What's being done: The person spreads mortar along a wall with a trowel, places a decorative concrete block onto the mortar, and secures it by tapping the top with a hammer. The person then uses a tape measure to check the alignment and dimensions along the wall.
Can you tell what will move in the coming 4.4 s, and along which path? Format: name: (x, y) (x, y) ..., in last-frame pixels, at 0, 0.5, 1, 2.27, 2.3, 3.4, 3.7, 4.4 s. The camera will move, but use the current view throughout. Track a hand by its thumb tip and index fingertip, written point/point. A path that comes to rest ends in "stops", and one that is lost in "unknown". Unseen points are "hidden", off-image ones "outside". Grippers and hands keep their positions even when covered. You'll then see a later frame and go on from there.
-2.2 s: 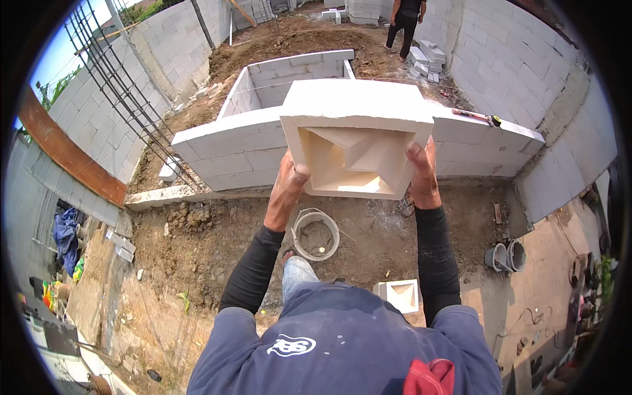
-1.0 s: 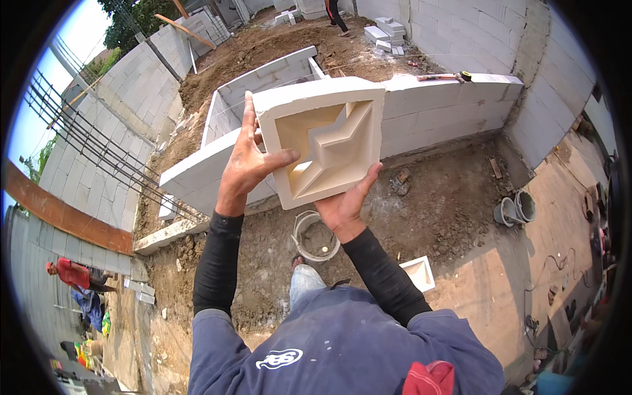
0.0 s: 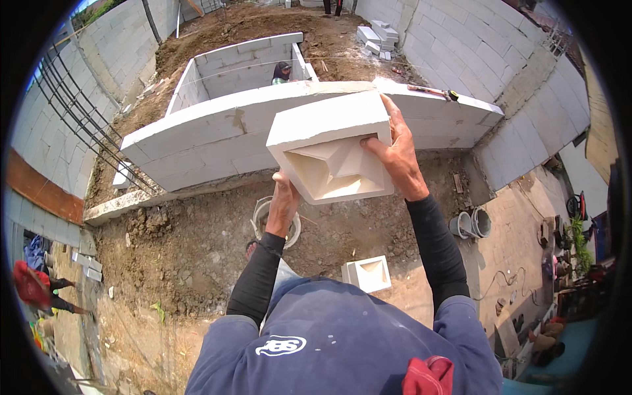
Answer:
white decorative concrete block: (333, 148) (331, 141) (315, 113) (291, 98) (289, 97) (318, 67) (297, 67) (325, 58)
left hand: (276, 178)/(299, 157) (301, 155)/(294, 146) (280, 123)/(278, 115) (243, 99)/(257, 91) (244, 98)/(258, 90) (278, 64)/(277, 55) (244, 73)/(251, 65) (250, 50)/(290, 55)
right hand: (365, 144)/(379, 93) (367, 145)/(381, 96) (388, 110)/(360, 97) (529, 337)/outside (527, 334)/outside (395, 71)/(371, 56) (373, 68)/(352, 55) (412, 58)/(375, 42)

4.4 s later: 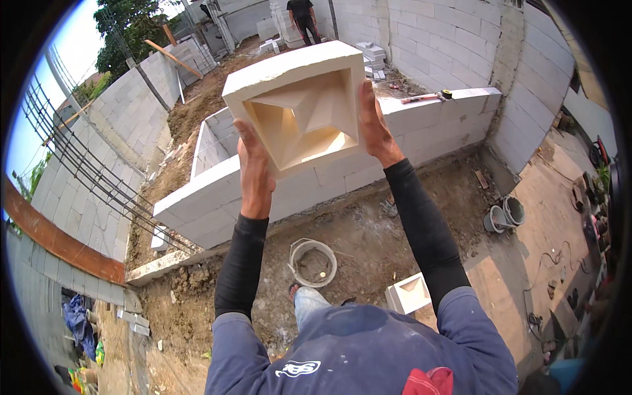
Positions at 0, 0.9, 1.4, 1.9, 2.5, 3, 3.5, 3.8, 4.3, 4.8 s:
white decorative concrete block: (298, 109) (332, 159) (336, 161) (300, 187) (298, 213) (325, 166) (324, 160) (326, 161) (321, 139) (318, 102)
left hand: (233, 123)/(271, 113) (285, 165)/(308, 163) (283, 154)/(305, 148) (274, 175)/(301, 159) (286, 182)/(298, 159) (247, 188)/(274, 152) (303, 180)/(303, 168) (307, 173)/(301, 168) (298, 147)/(291, 142) (300, 111)/(289, 109)
right hand: (370, 82)/(341, 76) (379, 145)/(369, 135) (381, 148)/(382, 133) (281, 234)/(310, 211) (357, 214)/(349, 203) (377, 192)/(366, 154) (360, 162)/(358, 122) (361, 164)/(358, 126) (360, 127)/(353, 109) (348, 89)/(349, 80)

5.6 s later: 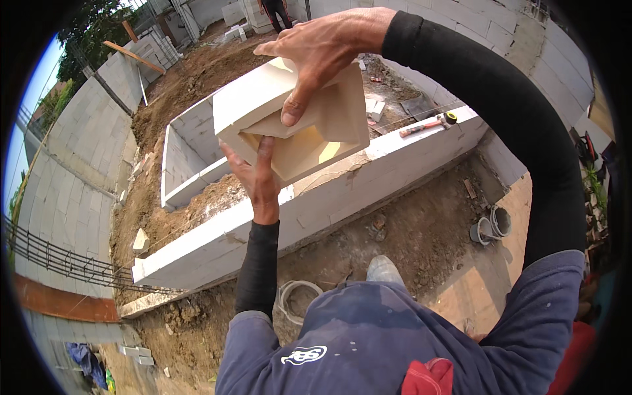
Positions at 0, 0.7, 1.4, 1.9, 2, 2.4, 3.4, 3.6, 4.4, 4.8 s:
white decorative concrete block: (293, 123) (314, 80) (330, 147) (329, 157) (330, 157) (329, 158) (322, 167) (323, 165) (325, 168) (334, 166)
left hand: (269, 135)/(238, 120) (309, 136)/(266, 124) (335, 191)/(308, 168) (333, 189)/(321, 173) (333, 190)/(322, 174) (332, 191)/(320, 175) (330, 191)/(317, 181) (327, 195)/(312, 186) (332, 195)/(317, 186) (336, 192)/(323, 173)
right hand: (295, 121)/(270, 52) (324, 81)/(302, 58) (346, 152)/(321, 119) (347, 162)/(323, 129) (348, 163)/(324, 130) (348, 164)/(324, 132) (379, 168)/(378, 157) (365, 176)/(360, 147) stops

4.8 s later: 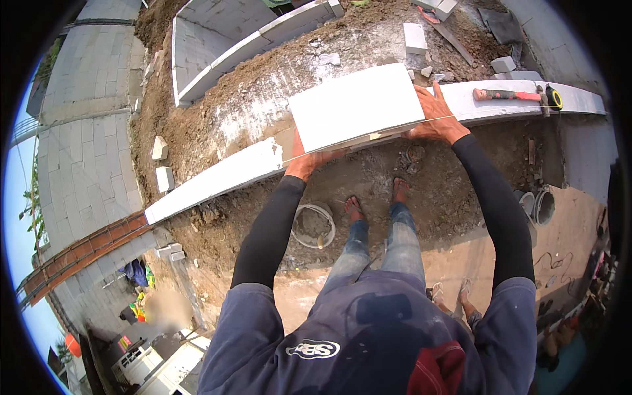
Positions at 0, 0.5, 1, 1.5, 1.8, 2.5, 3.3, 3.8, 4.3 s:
white decorative concrete block: (355, 109) (351, 109) (337, 108) (334, 109) (339, 108) (362, 92) (360, 90) (358, 95) (363, 95)
red-handled hammer: (511, 96) (511, 96) (511, 96) (507, 93) (521, 122) (484, 201) (441, 137) (430, 138) (390, 141)
left hand: (351, 151)/(337, 116) (347, 152)/(331, 123) (338, 152)/(325, 129) (332, 152)/(318, 130) (338, 153)/(317, 132) (346, 141)/(336, 109) stops
right hand: (409, 134)/(399, 88) (405, 133)/(396, 86) (473, 110)/(491, 94) (502, 85)/(522, 109) (515, 109)/(514, 116) (478, 226)/(490, 213) (453, 169)/(468, 156) (445, 170)/(459, 159) (421, 174)/(434, 156)

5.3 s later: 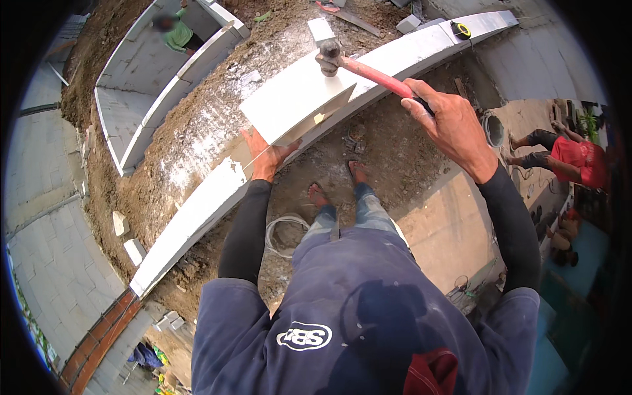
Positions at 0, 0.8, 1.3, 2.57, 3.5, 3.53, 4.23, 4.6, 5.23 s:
red-handled hammer: (375, 76) (380, 78) (446, 48) (345, 6) (328, 21) (321, 20) (354, 13) (353, 6) (346, 3)
left hand: (297, 145)/(275, 120) (297, 151)/(276, 130) (299, 171)/(253, 148) (284, 95)/(272, 89) (304, 177)/(298, 161) (302, 184)/(295, 166) (300, 148)/(267, 109) (296, 148)/(275, 114) (282, 156)/(267, 135)
right hand: (408, 104)/(409, 84) (413, 102)/(414, 85) (435, 63)/(422, 75) (312, 24)/(317, 16) (301, 42)/(311, 32) (298, 43)/(309, 34) (316, 36)/(323, 34) (322, 25)/(326, 16) (338, 14)/(343, 9)

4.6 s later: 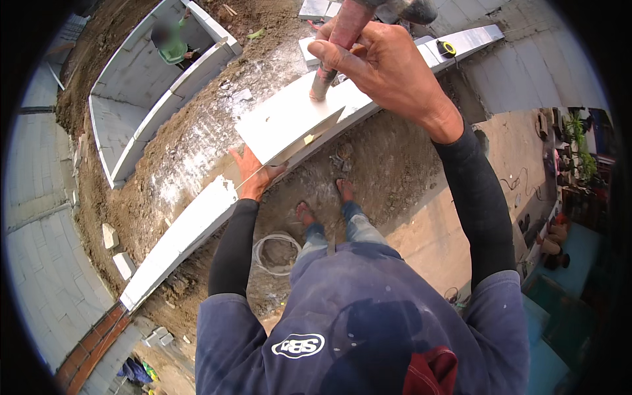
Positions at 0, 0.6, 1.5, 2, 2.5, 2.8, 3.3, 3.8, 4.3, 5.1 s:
white decorative concrete block: (290, 120) (281, 124) (279, 130) (287, 127) (276, 133) (287, 125) (295, 123) (288, 122) stops
red-handled hammer: (345, 35) (339, 32) (433, 235) (426, 230) (419, 226) (427, 242) (435, 240) (425, 241) (410, 259) (387, 268)
left hand: (285, 167)/(266, 134) (272, 175)/(257, 154) (275, 179)/(260, 169) (272, 174)/(265, 157) (252, 174)/(258, 166) (284, 174)/(264, 145) (289, 171)/(269, 138) (285, 172)/(268, 140) (238, 185)/(201, 176) (181, 224)/(182, 227)
right hand: (316, 54)/(320, 44) (331, 43)/(336, 38) (426, 223)/(425, 233) (413, 277)/(419, 280) (412, 222)/(415, 228) (419, 235)/(425, 244) (428, 239)/(434, 247) (416, 240)/(422, 247) (399, 257)/(404, 265) (382, 266)/(385, 274)

